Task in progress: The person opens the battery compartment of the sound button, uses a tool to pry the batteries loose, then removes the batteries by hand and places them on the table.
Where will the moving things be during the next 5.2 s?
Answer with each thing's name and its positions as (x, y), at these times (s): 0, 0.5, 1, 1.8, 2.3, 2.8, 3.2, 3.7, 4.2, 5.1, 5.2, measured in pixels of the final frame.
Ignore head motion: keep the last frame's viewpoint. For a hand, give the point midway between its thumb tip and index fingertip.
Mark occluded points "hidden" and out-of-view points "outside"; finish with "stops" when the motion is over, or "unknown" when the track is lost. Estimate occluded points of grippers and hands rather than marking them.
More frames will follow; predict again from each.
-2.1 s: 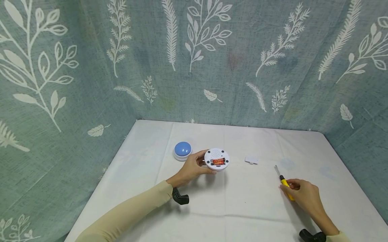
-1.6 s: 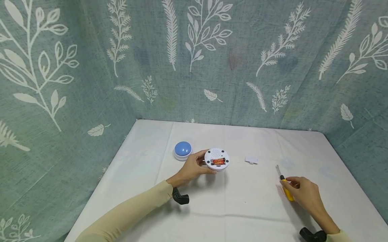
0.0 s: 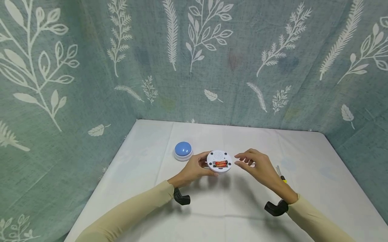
orange battery: (221, 162) (221, 164) (221, 165) (225, 166) (229, 165) (241, 156) (253, 154) (267, 154) (278, 156) (286, 162) (286, 162)
right hand: (228, 161) (222, 162) (219, 164) (223, 166) (226, 166) (238, 159) (250, 158) (263, 157) (273, 159) (281, 166) (281, 167)

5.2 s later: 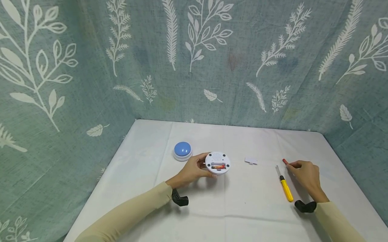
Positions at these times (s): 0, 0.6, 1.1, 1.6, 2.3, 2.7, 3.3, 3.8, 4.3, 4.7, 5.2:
orange battery: (219, 167) (220, 167) (219, 167) (219, 166) (220, 166) (221, 166) (221, 168) (221, 170) (221, 171) (224, 170) (238, 161)
right hand: (281, 166) (281, 167) (276, 162) (262, 159) (235, 163) (226, 167) (218, 168) (218, 171) (216, 172) (218, 171) (233, 164)

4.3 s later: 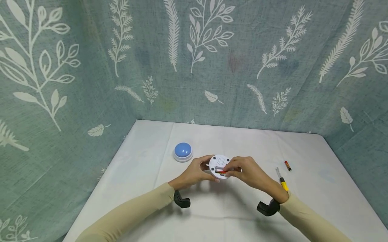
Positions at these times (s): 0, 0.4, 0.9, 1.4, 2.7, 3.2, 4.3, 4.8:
white and pink sound button: (220, 166) (220, 165) (220, 164) (221, 164) (222, 163) (222, 164) (224, 156) (230, 153)
orange battery: (221, 172) (224, 171) (238, 162) (263, 159) (299, 164) (300, 168) hidden hidden
left hand: (212, 167) (212, 167) (211, 165) (212, 164) (212, 165) (212, 164) (214, 156) (221, 153)
right hand: (216, 173) (218, 172) (233, 165) (257, 162) (294, 167) (294, 170) (280, 162) (275, 163)

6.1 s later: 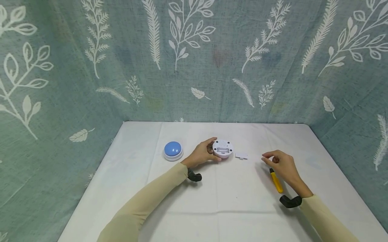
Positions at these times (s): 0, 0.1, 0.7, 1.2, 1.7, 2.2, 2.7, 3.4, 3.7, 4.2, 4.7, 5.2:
left hand: (212, 148) (211, 148) (200, 148) (186, 148) (170, 145) (161, 146) (160, 146) (161, 149) (162, 150) (163, 151) (164, 150) (168, 151)
right hand: (255, 158) (254, 158) (242, 156) (227, 154) (212, 155) (196, 155) (184, 156) (173, 153) (170, 152) (169, 151) (169, 152) (174, 151)

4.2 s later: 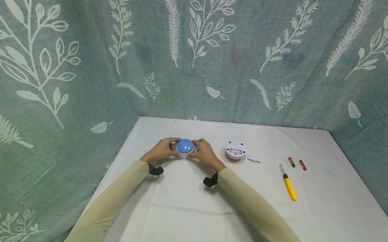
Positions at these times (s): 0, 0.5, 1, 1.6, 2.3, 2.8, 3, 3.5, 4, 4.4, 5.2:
blue and white sound button: (186, 148) (187, 148) (191, 149) (198, 154) (206, 152) (213, 155) (214, 159) (217, 169) (217, 164) (215, 159) (219, 159)
left hand: (176, 148) (177, 147) (182, 148) (189, 153) (194, 151) (195, 151) (197, 153) (204, 162) (204, 161) (202, 156) (205, 158)
right hand: (182, 148) (182, 149) (188, 148) (197, 155) (206, 150) (212, 151) (212, 154) (212, 159) (212, 157) (212, 159) (216, 160)

